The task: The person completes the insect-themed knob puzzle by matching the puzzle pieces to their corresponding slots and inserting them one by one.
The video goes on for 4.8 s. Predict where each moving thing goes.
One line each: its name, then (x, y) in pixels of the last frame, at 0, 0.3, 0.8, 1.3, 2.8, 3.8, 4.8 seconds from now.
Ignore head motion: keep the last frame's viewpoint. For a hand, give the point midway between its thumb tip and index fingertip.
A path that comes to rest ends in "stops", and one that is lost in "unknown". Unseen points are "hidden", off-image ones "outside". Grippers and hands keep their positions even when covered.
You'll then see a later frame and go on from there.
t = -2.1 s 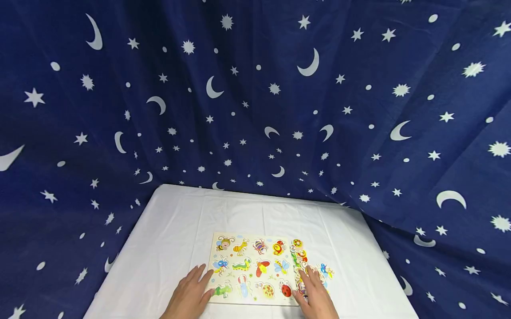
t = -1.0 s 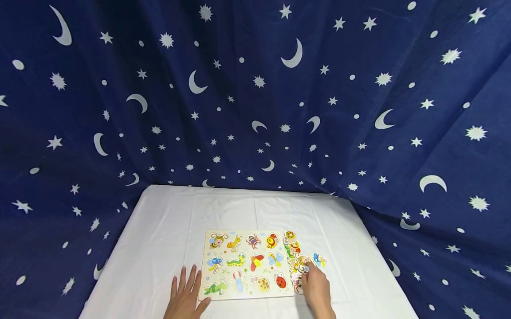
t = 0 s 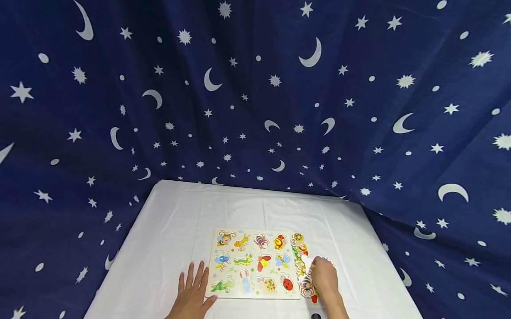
bee puzzle piece: (308, 262) (305, 256) (271, 243) (242, 239) (221, 238) stops
right hand: (321, 270) (315, 261) (277, 246) (249, 242) (227, 241) stops

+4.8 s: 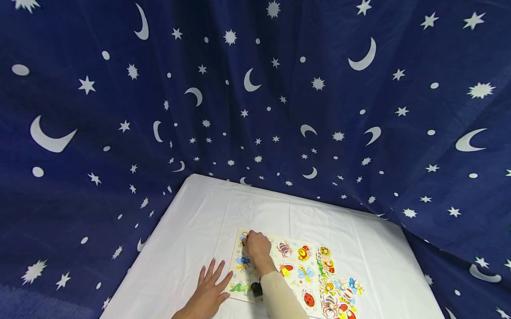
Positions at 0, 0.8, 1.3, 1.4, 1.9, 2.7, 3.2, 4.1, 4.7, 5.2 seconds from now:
yellow spotted snail puzzle piece: (323, 253) (323, 253) (323, 253) (323, 253) (324, 253) (325, 255) (324, 251) (301, 248) (290, 273) (286, 288)
right hand: (251, 243) (282, 238) (300, 245) (305, 247) (323, 249) (335, 259) (334, 253) (309, 251) (298, 276) (295, 295)

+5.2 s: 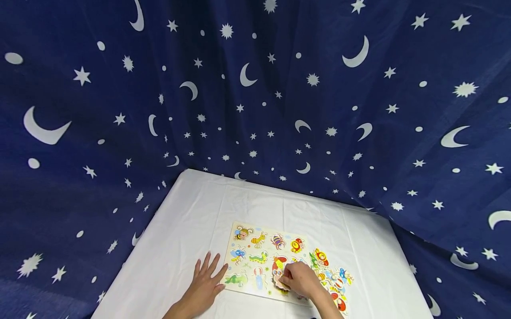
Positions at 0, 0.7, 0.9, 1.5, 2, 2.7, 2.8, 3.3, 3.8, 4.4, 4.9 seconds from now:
red and yellow bug puzzle piece: (321, 257) (321, 257) (321, 257) (321, 257) (321, 257) (321, 257) (321, 257) (319, 253) (315, 248) (300, 245) (297, 244)
right hand: (289, 285) (286, 293) (286, 292) (287, 291) (286, 291) (332, 262) (332, 262) (330, 261) (325, 252) (312, 248) (306, 247)

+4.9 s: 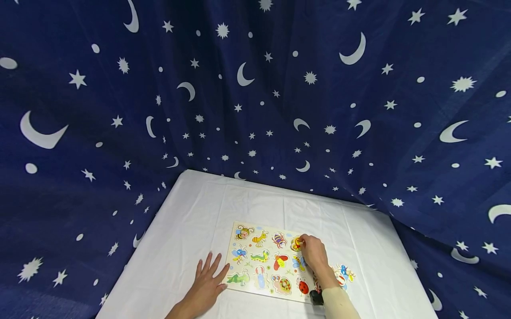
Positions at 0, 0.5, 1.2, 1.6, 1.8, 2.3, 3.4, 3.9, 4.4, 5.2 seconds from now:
blue fly puzzle piece: (346, 271) (346, 271) (346, 271) (346, 271) (346, 271) (346, 271) hidden (343, 271) (341, 262) (313, 245)
right hand: (307, 245) (304, 244) (305, 244) (305, 245) (306, 245) (305, 244) (353, 271) (357, 282) (356, 271) (324, 251)

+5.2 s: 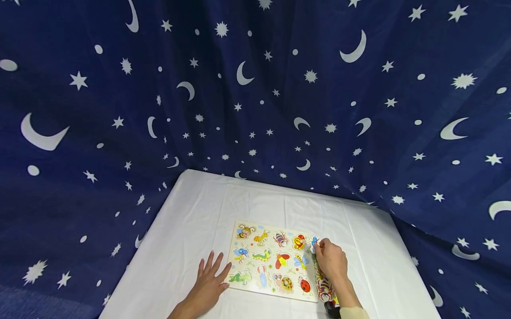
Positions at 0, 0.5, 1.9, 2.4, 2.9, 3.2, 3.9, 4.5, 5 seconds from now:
blue fly puzzle piece: (315, 244) (301, 252) (249, 252) (240, 254) stops
right hand: (325, 250) (309, 257) (261, 254) (248, 258) (245, 257) (245, 258) (247, 259) (276, 257) (309, 255)

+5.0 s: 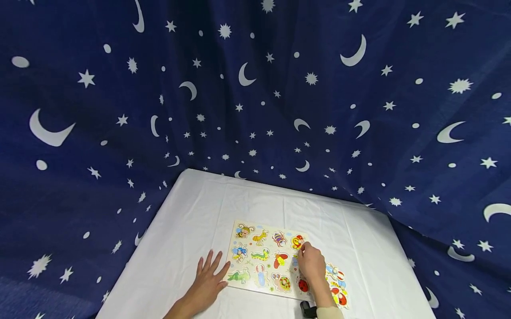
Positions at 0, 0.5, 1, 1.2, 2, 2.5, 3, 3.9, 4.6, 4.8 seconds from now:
green grasshopper puzzle piece: (315, 256) (315, 255) (317, 248) (318, 244) (286, 241) (260, 256) (244, 271) (236, 275) stops
right hand: (307, 255) (326, 264) (326, 258) (325, 253) (295, 247) (269, 259) (252, 273) (245, 280) (254, 273) (263, 267)

